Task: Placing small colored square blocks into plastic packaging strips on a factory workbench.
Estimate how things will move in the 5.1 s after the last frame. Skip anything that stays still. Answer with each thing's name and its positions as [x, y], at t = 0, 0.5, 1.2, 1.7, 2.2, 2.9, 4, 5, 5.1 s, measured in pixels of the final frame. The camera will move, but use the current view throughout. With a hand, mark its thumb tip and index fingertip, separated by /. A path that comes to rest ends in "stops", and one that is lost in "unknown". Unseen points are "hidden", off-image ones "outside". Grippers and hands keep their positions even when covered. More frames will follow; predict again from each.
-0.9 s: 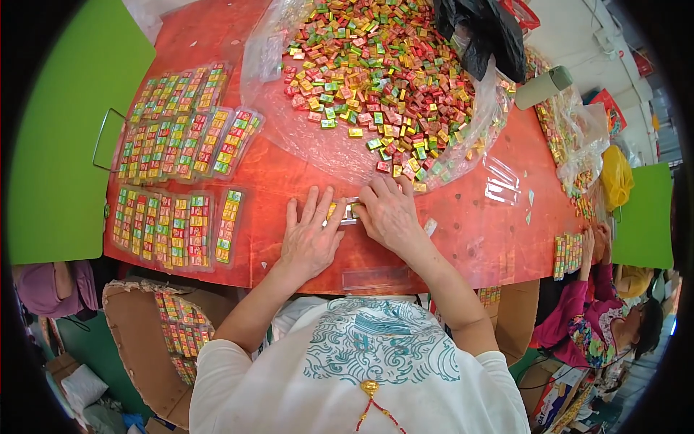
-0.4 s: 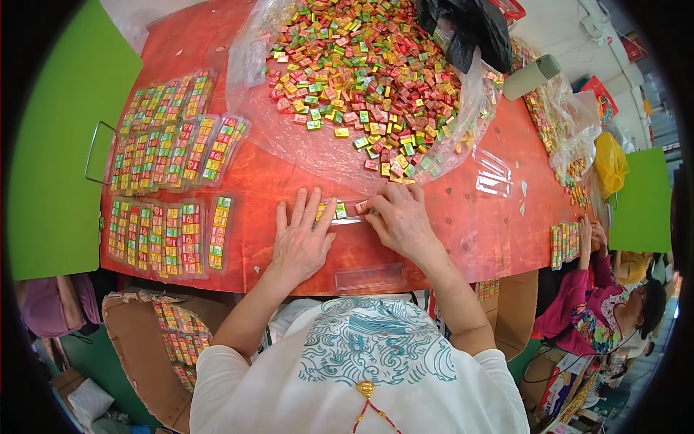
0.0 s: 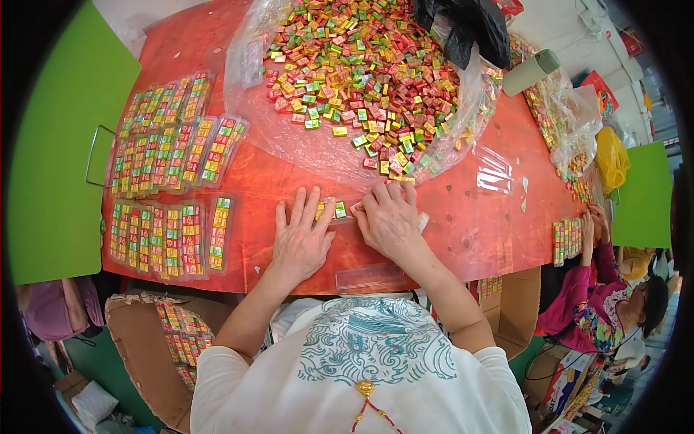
pink square block: [423, 220] [423, 220] [376, 199] [375, 199] [363, 204] stops
green square block: hidden hidden [378, 227] [378, 227] [379, 227] [376, 202] stops
red square block: [370, 163] [370, 163] [370, 163] [370, 163] [370, 163] [370, 163] [370, 163] [390, 183] [390, 184]
right hand: [360, 209]/[368, 203] [352, 210]/[360, 202] [383, 209]/[385, 197] [373, 206]/[382, 200] [389, 226]/[388, 215] [375, 209]/[381, 207] [370, 192]/[378, 191] [373, 200]/[380, 202] [374, 202]/[382, 205]

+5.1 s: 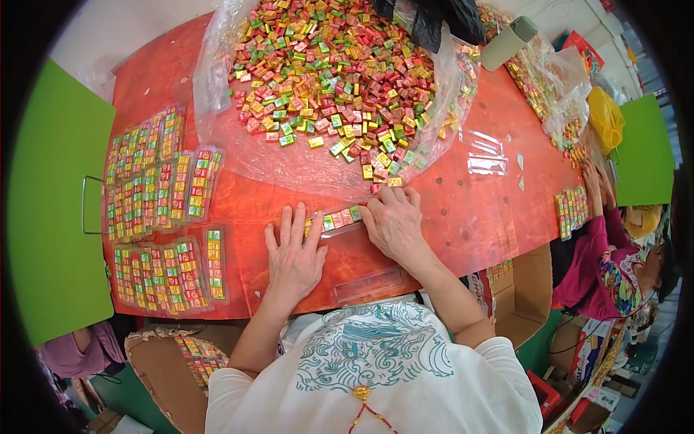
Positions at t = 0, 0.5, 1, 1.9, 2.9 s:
red square block: [375, 189] [370, 200] [366, 211] [366, 209] hidden
right hand: [363, 209]/[371, 210] [371, 207]/[380, 206] [374, 208]/[378, 207] [398, 229]/[395, 221] [389, 228]/[387, 219]

